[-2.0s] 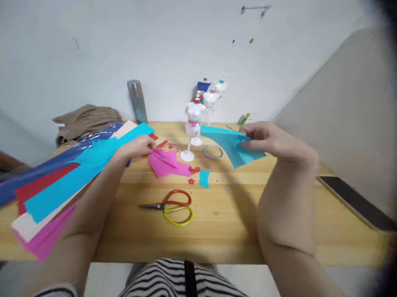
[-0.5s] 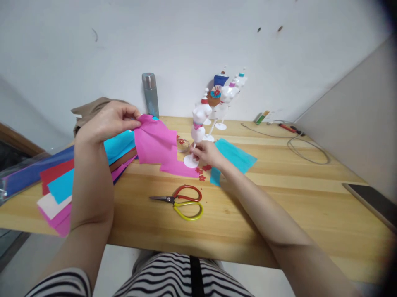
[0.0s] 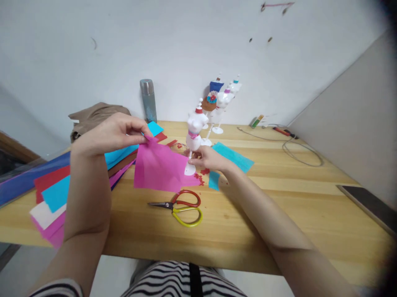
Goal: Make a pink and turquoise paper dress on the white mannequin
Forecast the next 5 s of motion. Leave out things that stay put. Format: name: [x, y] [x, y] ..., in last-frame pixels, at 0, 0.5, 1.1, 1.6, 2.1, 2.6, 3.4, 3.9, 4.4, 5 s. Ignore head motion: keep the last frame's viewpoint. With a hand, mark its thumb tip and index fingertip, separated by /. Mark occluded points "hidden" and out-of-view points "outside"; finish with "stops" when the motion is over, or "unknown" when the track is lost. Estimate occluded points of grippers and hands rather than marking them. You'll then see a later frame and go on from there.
pink paper sheet: [158, 167] [182, 179] [202, 159] [191, 185] [158, 173] [168, 150] [178, 173] [188, 173] [172, 168] [180, 180]
scissors with red and yellow handles: [176, 207] [176, 207] [176, 207] [176, 207] [176, 207] [176, 207] [176, 207] [176, 207] [175, 207] [184, 224]
left hand: [149, 141]/[150, 143] [174, 151]/[174, 157] [185, 149]/[189, 148] [188, 166]/[190, 171] [164, 146]/[158, 152] [165, 131]/[157, 132] [163, 158]/[167, 162] [181, 162]/[169, 167] [172, 152]/[160, 156] [185, 164]/[173, 169]
right hand: [187, 162]/[187, 159] [205, 154]/[197, 147] [201, 137]/[205, 142] [183, 161]/[184, 161] [193, 158]/[189, 164] [179, 162]/[185, 166] [189, 159]/[196, 162] [195, 144]/[203, 160] [185, 207]/[179, 204] [205, 218]/[180, 219]

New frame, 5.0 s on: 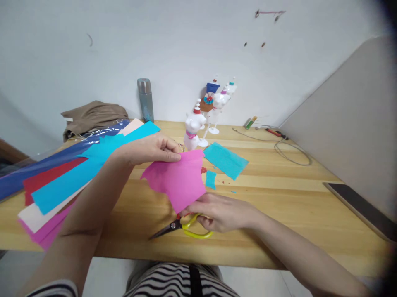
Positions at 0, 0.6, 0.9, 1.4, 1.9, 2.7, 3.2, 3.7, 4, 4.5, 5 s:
pink paper sheet: [179, 179] [161, 185] [152, 181] [154, 182] [160, 185] [179, 175] [177, 168] [186, 164] [186, 168] [181, 174] [176, 165]
scissors with red and yellow handles: [182, 224] [215, 146] [200, 150] [194, 150] [197, 148] [209, 152] [220, 147] [228, 144] [224, 145] [222, 147] [227, 151]
left hand: [184, 163]/[172, 168] [161, 173]/[151, 178] [147, 165]/[145, 170] [149, 165]/[145, 173] [160, 170]/[150, 174] [189, 165]/[177, 167] [184, 157]/[172, 161] [169, 163]/[176, 159] [182, 156]/[184, 155] [192, 162]/[174, 164] [185, 144]/[171, 154]
right hand: [203, 217]/[178, 219] [195, 153]/[207, 142] [184, 158]/[195, 148] [181, 155]/[188, 147] [184, 155]/[192, 145] [192, 163]/[199, 150] [201, 158]/[207, 146] [208, 152]/[214, 141] [207, 154]/[210, 143] [205, 159]/[209, 144] [216, 156]/[217, 141]

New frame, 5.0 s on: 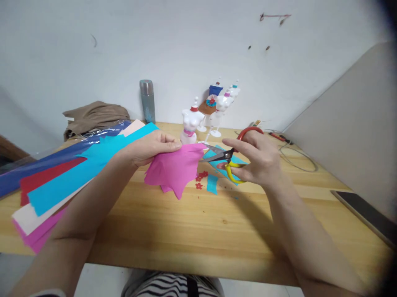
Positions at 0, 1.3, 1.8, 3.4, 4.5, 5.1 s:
pink paper sheet: [176, 167] [200, 174] [222, 171] [163, 144] [168, 152] [177, 169]
scissors with red and yellow handles: [231, 155] [240, 153] [264, 147] [221, 172] [220, 172] [260, 156]
left hand: [186, 147]/[171, 156] [176, 156]/[177, 154] [206, 174]/[204, 169] [152, 137]/[149, 138] [159, 142]/[157, 144] [170, 163]/[168, 166]
right hand: [219, 160]/[220, 144] [216, 166]/[216, 151] [230, 153]/[234, 139] [220, 181]/[195, 177] [220, 177]/[192, 176] [241, 166]/[222, 153]

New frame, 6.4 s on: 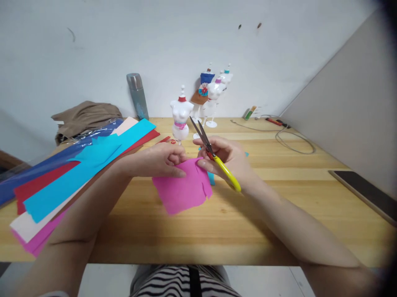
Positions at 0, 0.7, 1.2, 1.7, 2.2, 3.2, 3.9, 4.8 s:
pink paper sheet: [182, 186] [203, 184] [183, 167] [166, 147] [169, 145] [175, 140] [173, 144] [174, 149]
scissors with red and yellow handles: [213, 156] [214, 152] [229, 140] [227, 163] [232, 157] [230, 155] [231, 149] [234, 151]
right hand: [191, 165]/[191, 148] [192, 159]/[195, 148] [210, 145]/[208, 136] [240, 176]/[205, 171] [237, 164]/[207, 165] [236, 163]/[207, 163] [229, 153]/[209, 155] [230, 159]/[215, 162]

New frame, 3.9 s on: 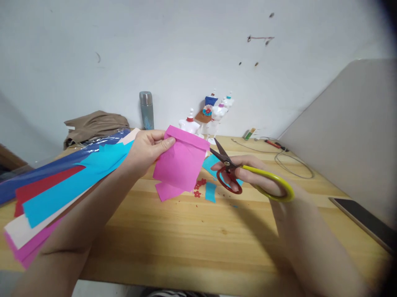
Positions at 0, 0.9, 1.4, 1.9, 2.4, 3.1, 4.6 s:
pink paper sheet: [181, 158] [181, 163] [195, 171] [198, 173] [181, 170] [168, 157] [175, 166]
scissors with red and yellow handles: [234, 167] [237, 170] [238, 155] [242, 153] [236, 158] [233, 174] [224, 177]
left hand: [180, 141]/[177, 145] [179, 142]/[178, 144] [191, 152]/[191, 155] [196, 158]/[193, 162] [182, 153]/[179, 159] [167, 139]/[166, 142] [177, 148]/[174, 155]
right hand: [233, 171]/[213, 171] [233, 178]/[219, 179] [213, 167]/[220, 156] [220, 157]/[225, 152] [217, 162]/[219, 156] [234, 184]/[208, 179] [218, 188]/[203, 186]

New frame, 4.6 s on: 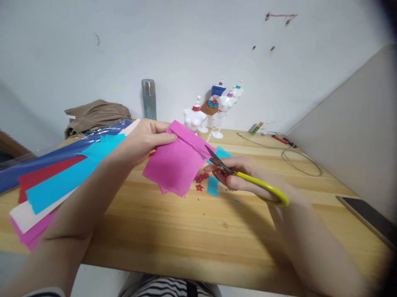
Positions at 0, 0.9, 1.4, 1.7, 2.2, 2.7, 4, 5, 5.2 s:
left hand: [181, 139]/[177, 146] [180, 139]/[175, 147] [179, 140]/[175, 146] [179, 141]/[176, 147] [180, 141]/[178, 146] [181, 141]/[179, 147] [183, 142]/[182, 148] [184, 145]/[183, 152] [185, 144]/[181, 153]
right hand: [224, 183]/[206, 180] [220, 185]/[208, 185] [219, 180]/[217, 188] [219, 181]/[218, 188] [220, 181]/[221, 191] [221, 182]/[218, 189] [220, 182]/[205, 183] [220, 182]/[219, 191] [221, 182]/[220, 191]

